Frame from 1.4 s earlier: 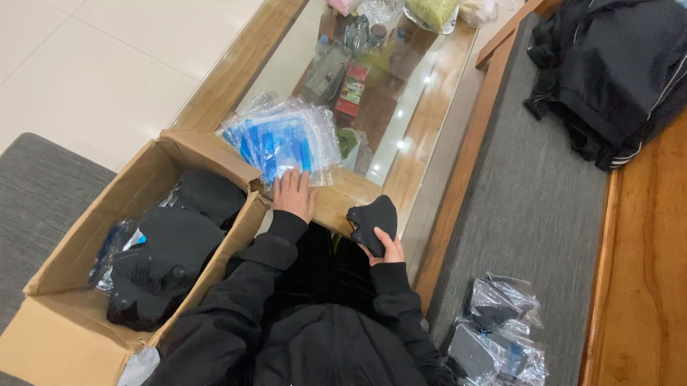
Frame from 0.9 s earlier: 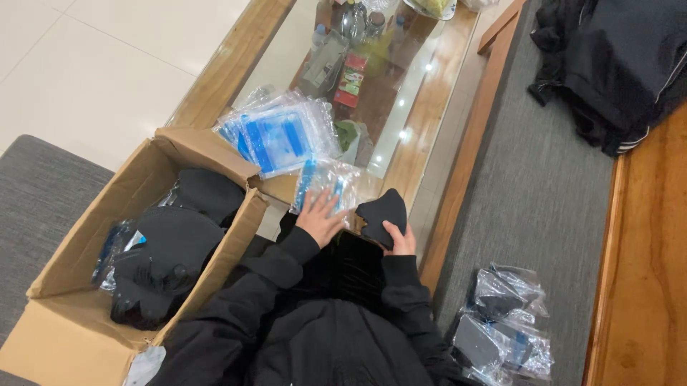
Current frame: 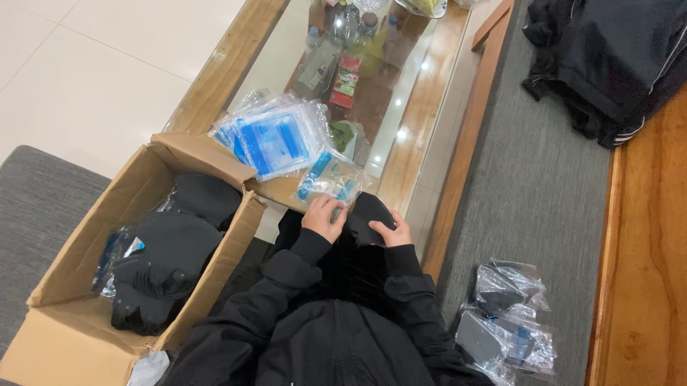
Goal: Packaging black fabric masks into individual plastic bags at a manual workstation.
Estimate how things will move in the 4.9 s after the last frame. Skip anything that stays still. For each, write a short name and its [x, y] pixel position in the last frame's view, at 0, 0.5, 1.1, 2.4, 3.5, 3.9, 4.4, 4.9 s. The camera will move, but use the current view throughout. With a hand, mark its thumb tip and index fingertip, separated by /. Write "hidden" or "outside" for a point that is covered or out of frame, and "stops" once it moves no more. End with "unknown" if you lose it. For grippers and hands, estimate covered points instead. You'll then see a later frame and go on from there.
black fabric mask: [370, 218] [371, 217] [375, 217] [355, 209] [351, 237] [348, 230] [333, 237] [327, 239]
clear plastic bag with blue strip: [333, 181] [342, 188] [367, 190] [349, 205] [345, 234] [343, 229] [332, 235] [326, 238]
left hand: [345, 210]/[342, 211] [355, 219]/[353, 218] [354, 220]/[334, 191] [360, 224]/[353, 214] [339, 232]/[344, 220] [321, 227]/[321, 219] [322, 228]/[322, 223] [305, 232]/[309, 231]
right hand: [369, 222]/[379, 213] [369, 217]/[378, 209] [379, 211]/[387, 206] [366, 215]/[381, 204] [360, 232]/[367, 215] [385, 214]/[377, 207] [358, 252]/[366, 257] [371, 260]/[393, 244]

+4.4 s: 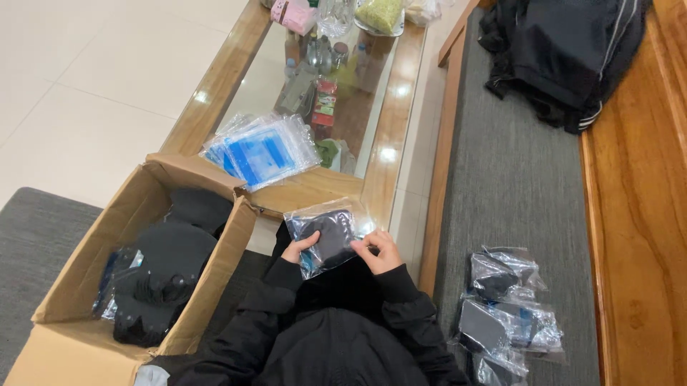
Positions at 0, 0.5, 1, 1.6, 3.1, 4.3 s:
black fabric mask: [327, 237] [322, 239] [355, 215] [353, 209] [454, 256] [491, 299]
clear plastic bag with blue strip: [326, 235] [321, 239] [353, 216] [351, 208] [449, 255] [488, 297]
left hand: [316, 231]/[316, 227] [300, 233]/[305, 234] [328, 221]/[310, 183] [343, 212]/[345, 193] [330, 251]/[333, 245] [323, 251]/[328, 247]
right hand: [351, 245]/[360, 250] [366, 253]/[385, 237] [359, 230]/[372, 213] [361, 219]/[370, 197] [454, 265]/[465, 274] [502, 313]/[538, 329]

